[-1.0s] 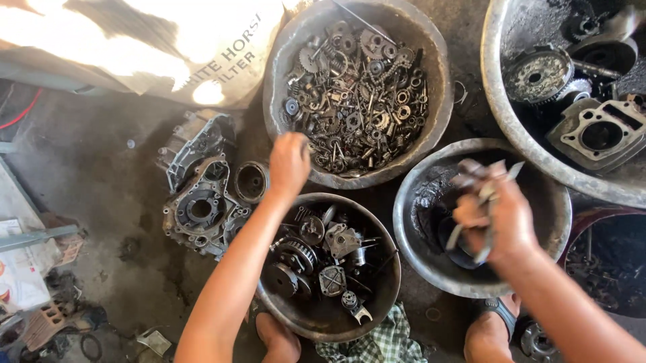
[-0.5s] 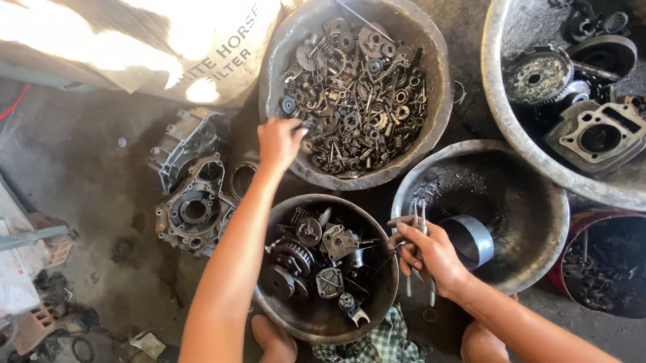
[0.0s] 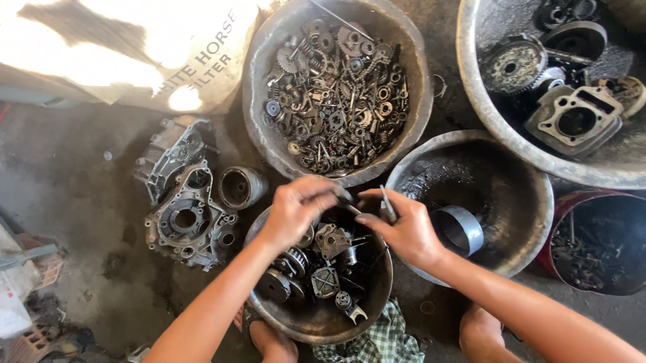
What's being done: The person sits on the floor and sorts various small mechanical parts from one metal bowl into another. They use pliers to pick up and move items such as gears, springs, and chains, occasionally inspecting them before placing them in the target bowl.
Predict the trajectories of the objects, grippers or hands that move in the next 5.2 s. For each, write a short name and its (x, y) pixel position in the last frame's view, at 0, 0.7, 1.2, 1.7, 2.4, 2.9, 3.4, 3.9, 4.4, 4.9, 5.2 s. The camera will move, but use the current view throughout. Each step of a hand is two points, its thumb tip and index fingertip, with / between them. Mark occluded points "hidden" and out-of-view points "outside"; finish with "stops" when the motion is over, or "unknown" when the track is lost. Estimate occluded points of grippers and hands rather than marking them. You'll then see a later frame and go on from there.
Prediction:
metal pliers: (389, 214) (395, 218) (396, 230) (409, 233) (409, 228) (392, 229) (394, 250) (390, 250) (401, 257) (407, 251) (408, 252)
small dark roller wheel: (343, 200) (364, 219) (372, 222) (378, 224) (374, 224) (362, 224) (365, 249) (361, 254) (368, 253) (376, 255) (375, 252)
small roller wheel with shiny hub: (273, 107) (273, 107) (273, 107) (273, 107) (286, 123) (352, 226) (354, 252) (351, 257) (360, 255) stops
left hand: (336, 197)/(341, 189) (369, 239)/(368, 205) (377, 241)/(373, 212) (293, 162)/(298, 158) (292, 124)/(290, 120) (355, 244)/(344, 228) (361, 268)/(359, 237) (361, 273)/(360, 243) (371, 274)/(372, 241) (383, 276)/(380, 243) (388, 271)/(378, 239)
right hand: (360, 222)/(361, 196) (372, 221)/(372, 216) (376, 227)/(374, 226) (386, 226)/(388, 222) (382, 231)/(385, 221) (370, 228)/(368, 217) (378, 244)/(357, 237) (371, 262)/(358, 242) (383, 255)/(373, 251) (387, 257)/(377, 250) (387, 251)/(376, 247)

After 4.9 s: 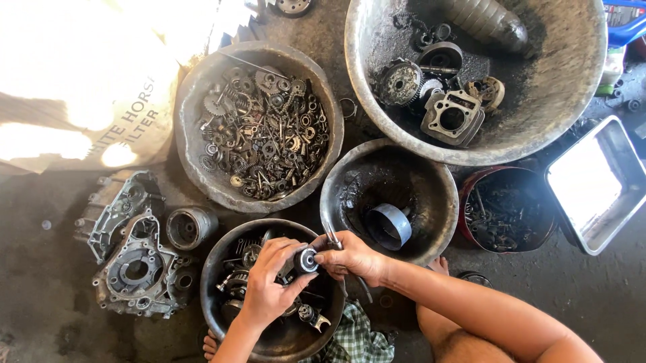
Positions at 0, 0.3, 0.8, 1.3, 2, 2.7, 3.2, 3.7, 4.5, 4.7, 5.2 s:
metal pliers: (336, 250) (336, 251) (345, 258) (376, 201) (347, 218) (320, 247) (326, 250) (324, 253) (318, 254) stops
small roller wheel with shiny hub: (297, 262) (294, 260) (285, 262) (223, 178) hidden hidden hidden hidden hidden hidden hidden
flat toothed metal sprocket: (216, 102) (216, 102) (216, 102) (216, 102) (198, 109) (273, 251) (278, 258) (271, 254) (270, 254) (272, 254) (273, 260)
left hand: (315, 276)/(304, 248) (317, 271)/(303, 245) (316, 273)/(299, 233) (234, 179)/(231, 175) (194, 121)/(191, 119) (260, 269)/(265, 266) (267, 282)/(268, 267) (260, 279)/(253, 255) (273, 281)/(253, 264) (279, 283)/(250, 247) (283, 285)/(250, 262)
right hand: (318, 260)/(311, 256) (317, 255)/(310, 254) (322, 250)/(321, 254) (360, 182)/(351, 183) (328, 215)/(324, 217) (299, 254)/(294, 252) (304, 258)/(297, 255) (307, 262)/(292, 251) (296, 260)/(287, 261) stops

